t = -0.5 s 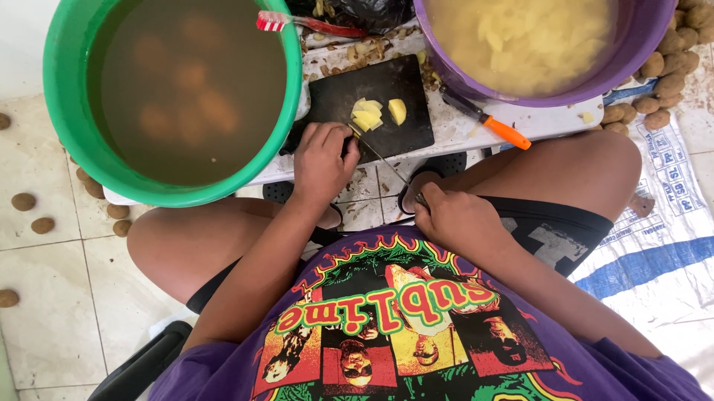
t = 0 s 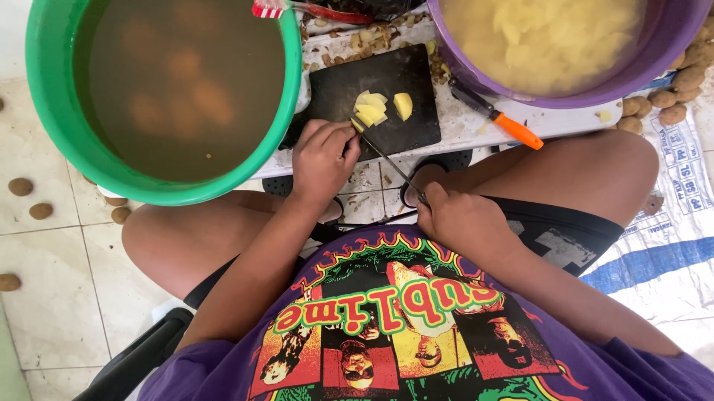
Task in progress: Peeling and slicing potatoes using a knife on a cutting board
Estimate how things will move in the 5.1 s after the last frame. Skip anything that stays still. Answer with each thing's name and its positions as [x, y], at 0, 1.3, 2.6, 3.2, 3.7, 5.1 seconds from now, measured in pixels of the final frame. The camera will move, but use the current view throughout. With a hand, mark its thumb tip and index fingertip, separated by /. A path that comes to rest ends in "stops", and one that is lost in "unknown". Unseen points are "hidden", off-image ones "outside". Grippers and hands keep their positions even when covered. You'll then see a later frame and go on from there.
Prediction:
kitchen knife with wooden handle: [397, 169] [396, 172] [399, 170] [397, 170] [395, 168] [412, 148]
left hand: [352, 134]/[353, 132] [356, 136]/[356, 123] [351, 136]/[353, 133] [350, 134]/[352, 134] [351, 134]/[352, 133] [357, 126]/[358, 84]
right hand: [419, 205]/[439, 207] [413, 204]/[429, 203] [420, 207]/[435, 205] [421, 207]/[436, 206] [416, 202]/[433, 204] [421, 177]/[421, 172]

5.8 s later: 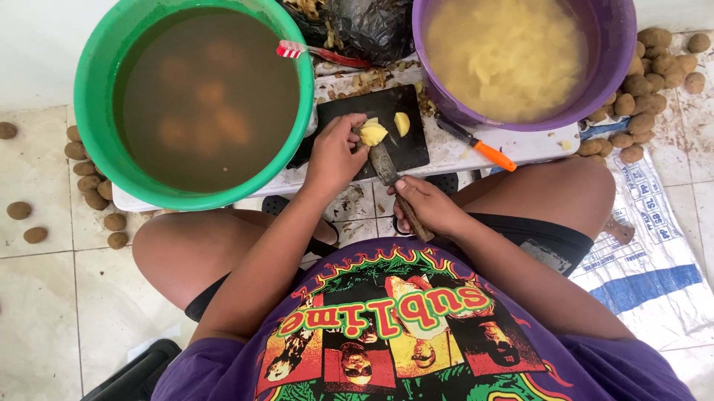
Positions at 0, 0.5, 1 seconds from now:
kitchen knife with wooden handle: [392, 179] [397, 173] [547, 105]
bunch of peeled potato slices: [371, 133] [377, 128] [553, 26]
left hand: [365, 148]/[361, 118] [342, 155]/[343, 133] [353, 163]/[354, 144]
right hand: [401, 182]/[388, 197] [412, 184]/[400, 196] [557, 150]/[559, 125]

